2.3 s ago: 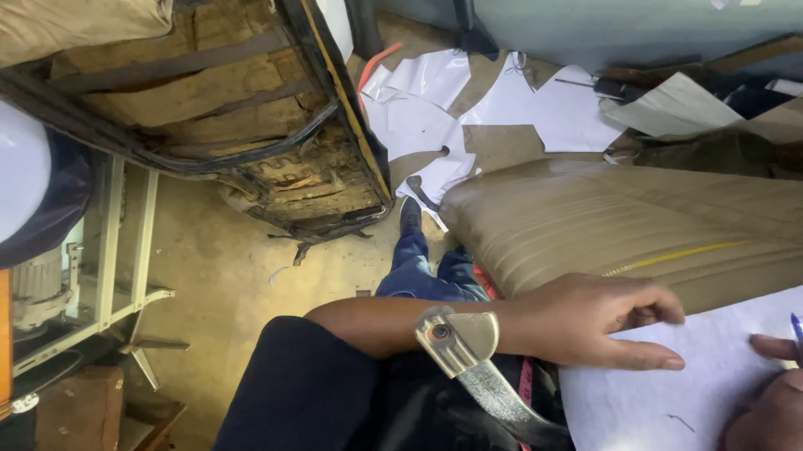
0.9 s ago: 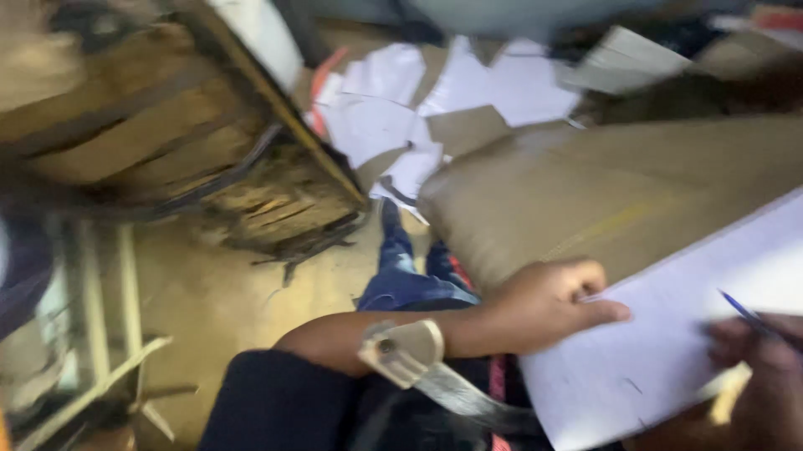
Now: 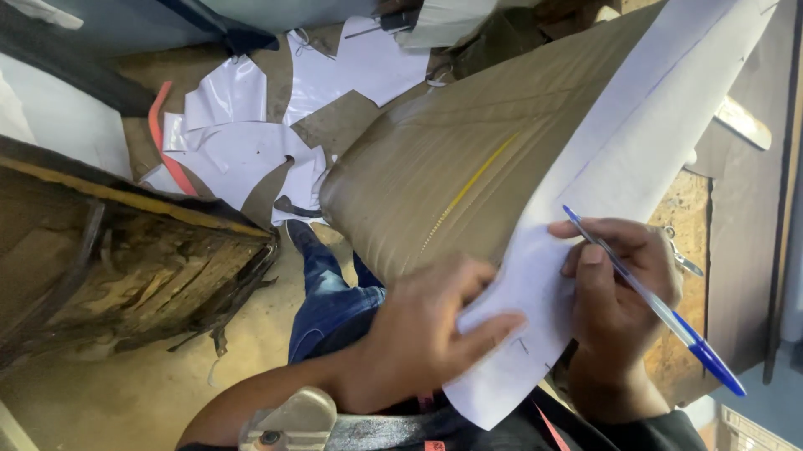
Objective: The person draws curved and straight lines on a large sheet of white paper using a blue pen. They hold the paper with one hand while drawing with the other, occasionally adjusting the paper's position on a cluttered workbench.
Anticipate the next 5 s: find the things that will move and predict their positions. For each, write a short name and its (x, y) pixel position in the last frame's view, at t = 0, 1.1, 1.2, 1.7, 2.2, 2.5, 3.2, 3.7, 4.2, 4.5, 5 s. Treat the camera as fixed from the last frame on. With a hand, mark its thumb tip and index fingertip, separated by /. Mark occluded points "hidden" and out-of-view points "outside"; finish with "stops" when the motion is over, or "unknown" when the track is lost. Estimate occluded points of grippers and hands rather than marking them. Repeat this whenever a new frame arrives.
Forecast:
blue ballpoint pen: (655, 302) (661, 276) (662, 271) (653, 287) (643, 295) (640, 298) (642, 296) (636, 319) (639, 322) (637, 307) (632, 312)
large white sheet with dark underside: (615, 188) (604, 190) (604, 191) (601, 188) (597, 188) (594, 189) (598, 188) (597, 187) (593, 202) (592, 204) (587, 206)
left hand: (521, 323)/(499, 279) (484, 275)/(465, 290) (485, 275)/(465, 290) (485, 273)/(467, 287) (484, 272)/(465, 287) (483, 272)/(464, 285) (486, 273)/(466, 286) (493, 345)/(492, 296) (479, 341)/(469, 311) (474, 305)/(451, 310) (473, 301)/(455, 308)
right hand: (595, 242)/(588, 231) (579, 226)/(567, 223) (575, 227)/(561, 231) (563, 242)/(549, 242) (557, 249)/(546, 249) (552, 251)/(538, 256) (562, 249)/(543, 253) (567, 270)/(562, 258) (563, 265)/(555, 262) (556, 260)/(545, 258) (549, 266)/(538, 265)

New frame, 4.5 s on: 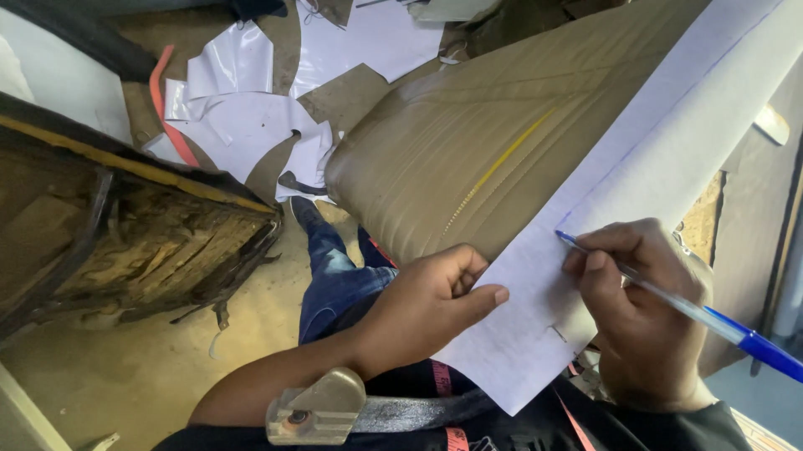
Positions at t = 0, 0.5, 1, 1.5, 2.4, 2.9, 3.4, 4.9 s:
blue ballpoint pen: (684, 304) (678, 309) (677, 299) (674, 316) (667, 299) (660, 313) (654, 316) (642, 354)
large white sheet with dark underside: (640, 194) (634, 196) (632, 192) (630, 193) (631, 197) (627, 198) (622, 198) (622, 207)
left hand: (504, 294)/(479, 297) (504, 290)/(483, 296) (503, 289)/(485, 295) (500, 291)/(503, 273) (507, 289)/(492, 292) (504, 288)/(489, 295) (500, 286)/(486, 292) (462, 325)/(484, 310)
right hand: (597, 251)/(584, 249) (588, 257)/(575, 256) (586, 256)/(570, 255) (600, 266)/(599, 256) (583, 257)/(578, 259) (578, 268)/(572, 268) (567, 274)/(566, 276) (561, 315)/(556, 293)

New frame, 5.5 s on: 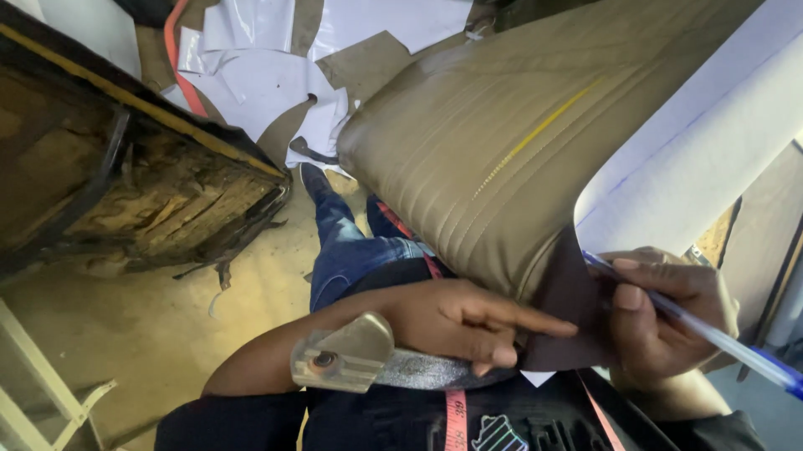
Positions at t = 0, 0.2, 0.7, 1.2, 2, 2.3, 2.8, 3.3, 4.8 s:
blue ballpoint pen: (696, 323) (689, 312) (728, 307) (726, 261) (697, 319) (643, 356) (671, 310) (640, 356) (637, 323)
large white sheet with dark underside: (684, 182) (661, 199) (689, 182) (711, 172) (691, 227) (665, 255) (628, 196) (630, 195) (622, 177)
left hand: (514, 351)/(568, 328) (489, 290)/(501, 273) (541, 293)/(551, 264) (514, 228)/(534, 183) (356, 289)/(370, 270) (435, 217)/(444, 213) (490, 255)/(481, 248) (485, 259)/(485, 245) (489, 260)/(485, 251)
right hand: (625, 290)/(623, 260) (626, 277)/(626, 263) (699, 275)/(678, 237) (653, 232)/(699, 214) (657, 296)/(637, 239) (592, 318)/(571, 282) (634, 285)/(638, 234) (566, 306)/(568, 277) (554, 271)/(548, 264)

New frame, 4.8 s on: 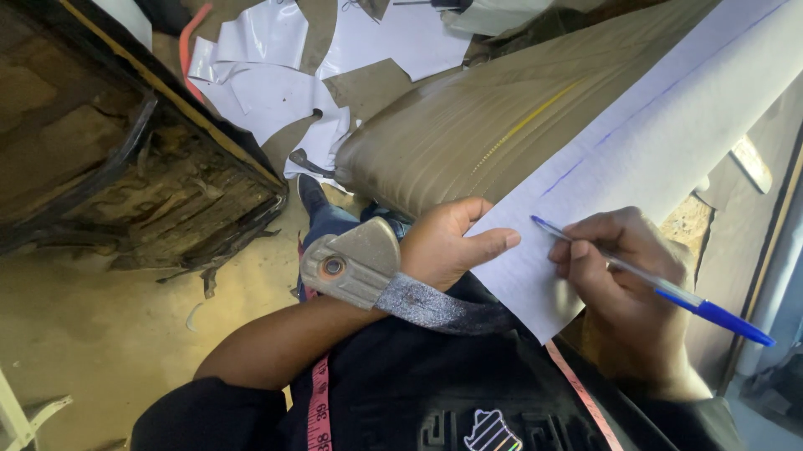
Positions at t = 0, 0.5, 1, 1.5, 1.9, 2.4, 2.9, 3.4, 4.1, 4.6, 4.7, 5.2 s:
blue ballpoint pen: (652, 281) (652, 281) (651, 273) (664, 278) (681, 313) (651, 302) (648, 288) (648, 289) (652, 297) (649, 303) (647, 299) (644, 310)
left hand: (515, 236)/(508, 233) (515, 237)/(507, 234) (515, 236)/(506, 234) (512, 231)/(504, 229) (498, 278)/(537, 250) (489, 239)/(491, 230) (510, 251)/(503, 240) stops
right hand: (578, 240)/(571, 236) (578, 242)/(571, 240) (580, 236)/(576, 231) (586, 250)/(583, 242) (596, 264)/(597, 244) (589, 270)/(593, 250) (574, 256)/(570, 242) (571, 256)/(568, 245) (571, 264)/(567, 255) (566, 269)/(564, 263) (563, 269)/(561, 265) (562, 280)/(559, 273)

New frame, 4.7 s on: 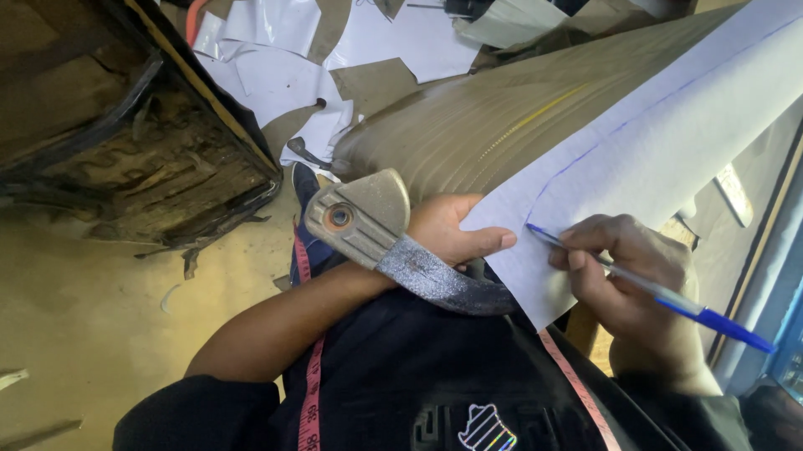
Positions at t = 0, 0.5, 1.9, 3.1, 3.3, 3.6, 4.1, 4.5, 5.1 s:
blue ballpoint pen: (650, 288) (646, 299) (668, 324) (649, 316) (643, 313) (648, 312) (643, 312) (669, 290) (660, 279)
large white sheet with dark underside: (640, 160) (637, 163) (650, 161) (638, 172) (639, 172) (638, 172) (636, 171) (635, 170) (626, 198)
left hand: (512, 239)/(510, 230) (512, 238)/(509, 231) (496, 230)/(533, 207) (515, 245)/(506, 243) (514, 244)/(501, 247) (514, 244)/(505, 245) (513, 245)/(502, 246) (509, 239)/(501, 238) (465, 309)/(460, 295)
right hand: (569, 255)/(566, 252) (567, 265)/(563, 260) (584, 270)/(586, 252) (576, 275)/(577, 266) (570, 268)/(569, 261) (567, 265)/(567, 263) (562, 269)/(561, 270) (634, 265)/(627, 248) (616, 261)/(601, 234)

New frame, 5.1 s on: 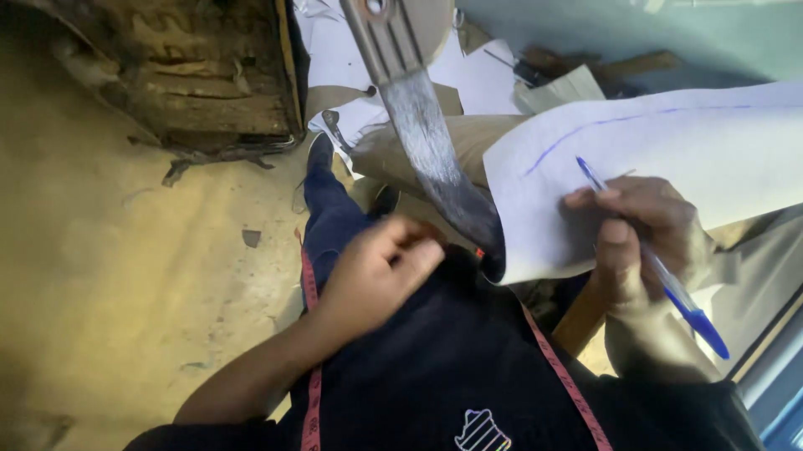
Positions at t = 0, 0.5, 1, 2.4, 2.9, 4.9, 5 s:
blue ballpoint pen: (654, 259) (640, 243) (652, 219) (647, 270) (584, 197) hidden hidden
large white sheet with dark underside: (652, 163) (655, 178) (674, 177) (599, 319) (569, 290) (467, 260) (501, 242)
left hand: (440, 252)/(439, 243) (520, 340)/(512, 288) (556, 345)/(555, 267) (499, 305)/(484, 322) (489, 304)/(482, 312) (485, 282)/(483, 283) (480, 288)/(481, 295)
right hand: (618, 226)/(610, 203) (601, 209)/(592, 179) (606, 194)/(595, 165) (567, 281)/(560, 276) (513, 206)/(497, 184) unknown

